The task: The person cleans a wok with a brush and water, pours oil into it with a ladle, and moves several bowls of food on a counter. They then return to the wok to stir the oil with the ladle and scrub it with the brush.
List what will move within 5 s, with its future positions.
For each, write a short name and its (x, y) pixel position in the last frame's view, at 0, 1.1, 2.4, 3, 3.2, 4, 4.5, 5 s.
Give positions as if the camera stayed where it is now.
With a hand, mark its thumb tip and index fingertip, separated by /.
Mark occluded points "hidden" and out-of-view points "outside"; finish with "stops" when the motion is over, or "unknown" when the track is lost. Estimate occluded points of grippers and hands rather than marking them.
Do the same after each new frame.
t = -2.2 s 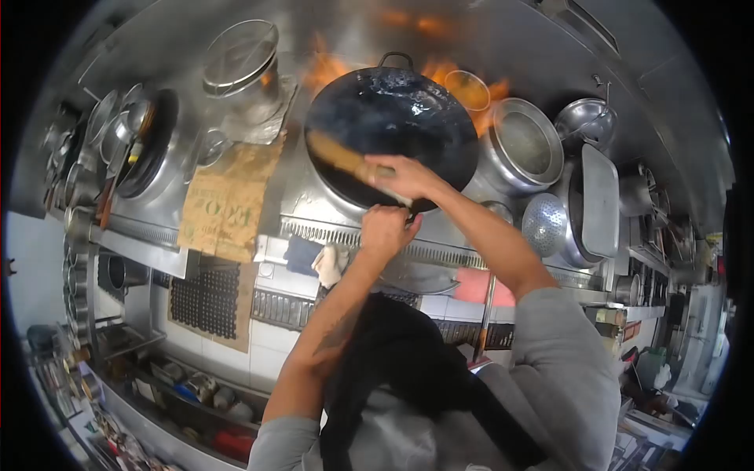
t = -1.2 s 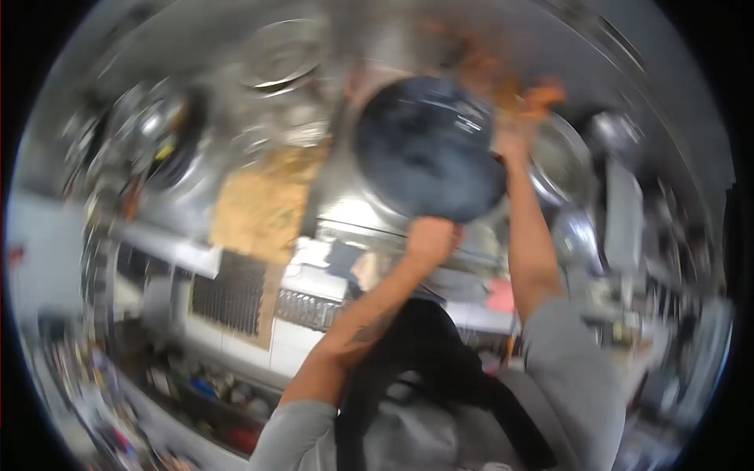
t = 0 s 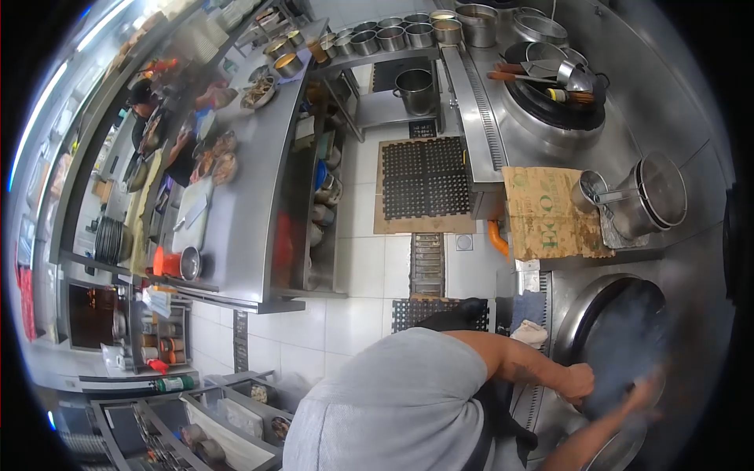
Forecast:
black wok: (624, 351) (626, 356) hidden hidden hidden (622, 368) stops
bamboo wok brush: hidden (639, 439) hidden hidden hidden (525, 464) (525, 464) (533, 463)
left hand: (573, 402)/(576, 391) (581, 404)/(583, 394) (265, 362)/(266, 363) (232, 382)/(239, 383) (226, 385)/(232, 388) outside (490, 390)/(479, 390) (565, 431)/(571, 424)
right hand: (650, 372)/(656, 369) (621, 443)/(618, 449) (401, 357)/(405, 356) (243, 340)/(248, 334) (241, 337)/(245, 332) (267, 402)/(267, 399) (333, 439)/(332, 437) outside

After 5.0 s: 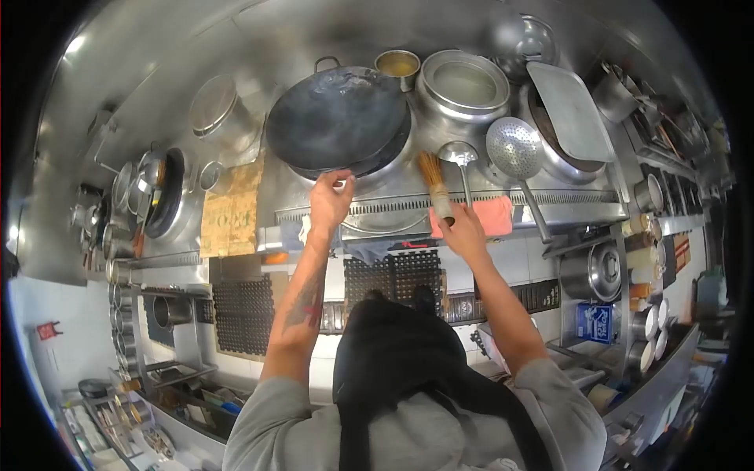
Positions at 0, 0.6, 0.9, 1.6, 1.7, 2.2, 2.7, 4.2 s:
bamboo wok brush: (436, 188) (374, 98) (368, 74) (303, 147) (378, 125) (365, 115) (430, 183) (430, 194)
left hand: (350, 178)/(347, 173) (341, 163)/(338, 163) (340, 162)/(335, 166) (343, 161)/(335, 168) (343, 160)/(335, 166) (344, 165)/(335, 172) (353, 180)/(345, 168) (355, 261)/(353, 262)
right hand: (443, 221)/(452, 209) (376, 135)/(380, 108) (358, 101)/(367, 97) (322, 137)/(323, 130) (372, 110)/(377, 105) (362, 116)/(366, 110) (431, 212)/(430, 199) (369, 281)/(381, 285)

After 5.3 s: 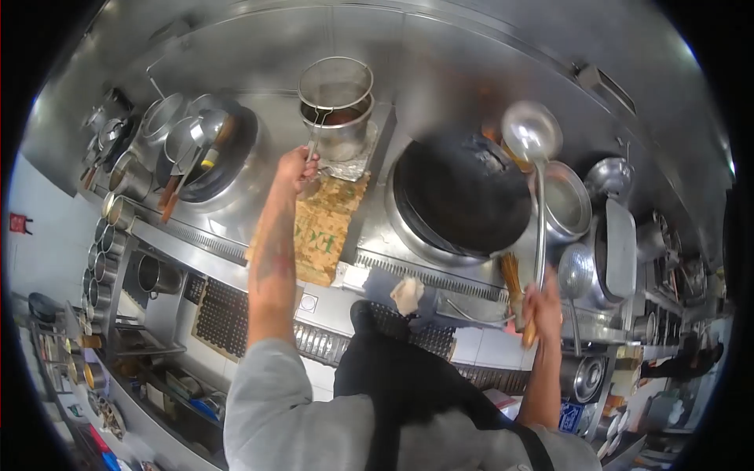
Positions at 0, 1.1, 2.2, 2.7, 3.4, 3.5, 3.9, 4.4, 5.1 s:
long steel ladle with wooden handle: (540, 212) (448, 118) (489, 182) (350, 114) (515, 159) (534, 188) (558, 207) (461, 131) (351, 113)
round wire mesh strainer: (336, 84) (279, 76) (301, 95) (238, 97) (347, 97) (347, 97) (347, 97) (335, 87) (215, 98)
left hand: (305, 148)/(312, 149) (269, 170)/(267, 166) (271, 221)/(279, 213) (238, 218)/(245, 207) (298, 161)/(301, 163) (318, 158)/(309, 154) (487, 264)/(479, 256) (314, 150)/(319, 152) (216, 195)/(226, 191)
right hand: (531, 288)/(539, 267) (485, 130)/(471, 116) (493, 220)/(488, 207) (352, 109)/(345, 110) (540, 171)/(531, 160) (549, 204)/(542, 193) (562, 263)/(557, 248) (473, 170)/(466, 155) (353, 103)/(345, 103)

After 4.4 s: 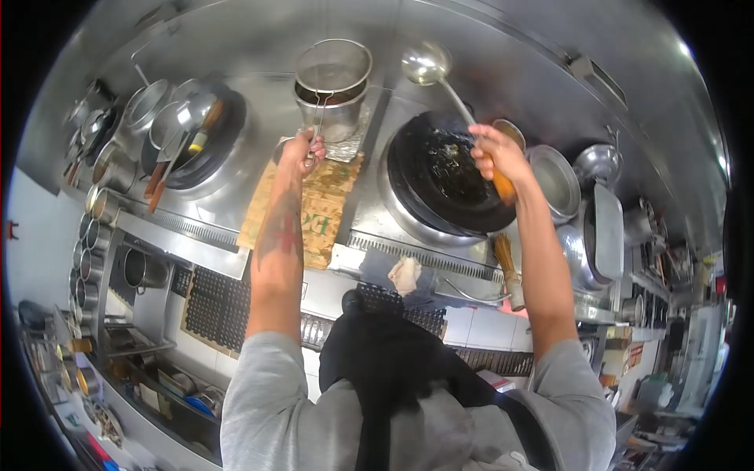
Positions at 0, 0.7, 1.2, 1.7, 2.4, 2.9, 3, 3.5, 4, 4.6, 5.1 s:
long steel ladle with wooden handle: (463, 112) (342, 91) (453, 107) (534, 200) (362, 90) (359, 88) (372, 86) (527, 165) (572, 252) (593, 225) (408, 85)
round wire mesh strainer: (333, 66) (212, 74) (285, 43) (360, 69) (241, 60) (247, 55) (259, 51) (345, 73) (345, 73) (344, 73) (271, 49)
left hand: (311, 130)/(315, 132) (211, 175)/(221, 171) (259, 156)/(268, 152) (316, 197)/(326, 197) (223, 198)/(232, 186) (223, 180)/(233, 175) (233, 168)/(243, 164) (378, 152)/(364, 137) (498, 237)/(488, 234) (400, 167)/(391, 153) (277, 120)/(269, 118)
right hand: (478, 149)/(470, 134) (356, 81)/(347, 81) (486, 117)/(475, 104) (541, 227)/(530, 216) (377, 102)/(367, 103) (378, 85)/(372, 81) (398, 88)/(392, 83) (536, 165)/(528, 155) (561, 291)/(560, 285) (597, 264)/(600, 253) (434, 110)/(419, 104)

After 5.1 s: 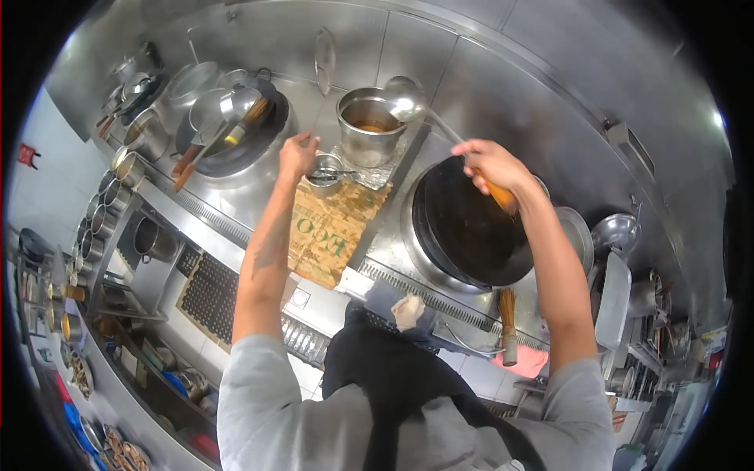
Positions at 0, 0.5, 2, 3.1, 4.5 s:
long steel ladle with wooden handle: (450, 134) (384, 116) (531, 348) hidden hidden
round wire mesh strainer: (324, 61) (331, 54) (378, 105) stops
steel bowl of brown meat slices: hidden hidden (115, 442) (115, 442) outside
left hand: (317, 138)/(309, 132) (279, 139)/(275, 129) (380, 401)/(365, 398) (164, 469)/(164, 466) outside
right hand: (470, 164)/(456, 154) (400, 110)/(392, 111) (521, 395)/(523, 386) (240, 444)/(247, 435) (146, 459)/(146, 464)

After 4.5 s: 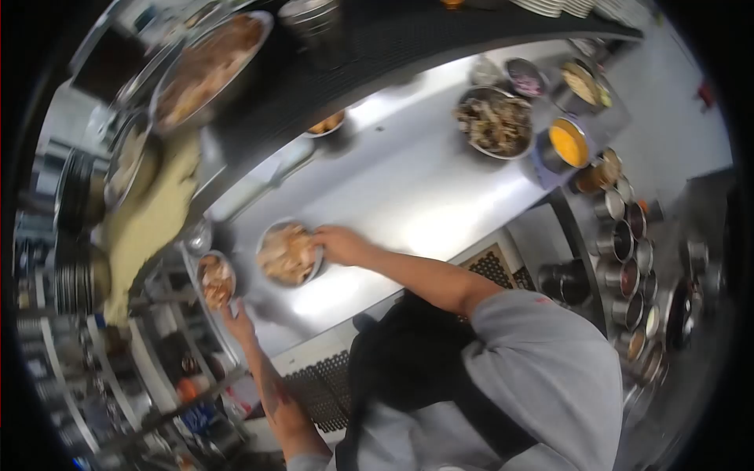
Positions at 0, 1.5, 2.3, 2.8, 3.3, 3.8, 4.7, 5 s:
steel bowl of pale meat pieces: (289, 253) (241, 318) (241, 318) (241, 318) (241, 318) (241, 318) hidden hidden
large steel colander of fried fish pieces: (495, 122) (501, 128) (339, 248) (319, 272) (319, 272) (319, 272) hidden hidden
left hand: (238, 302)/(231, 301) (279, 371)/(284, 361) (336, 331)/(335, 321) (361, 392)/(361, 387) (388, 417)/(392, 417) (268, 440)/(268, 441) outside outside
right hand: (324, 247)/(314, 239) (510, 161)/(498, 163) (373, 229)/(372, 229) (380, 265)/(377, 256) (319, 243)/(322, 225) (193, 374)/(184, 354) (216, 465)/(215, 462) outside

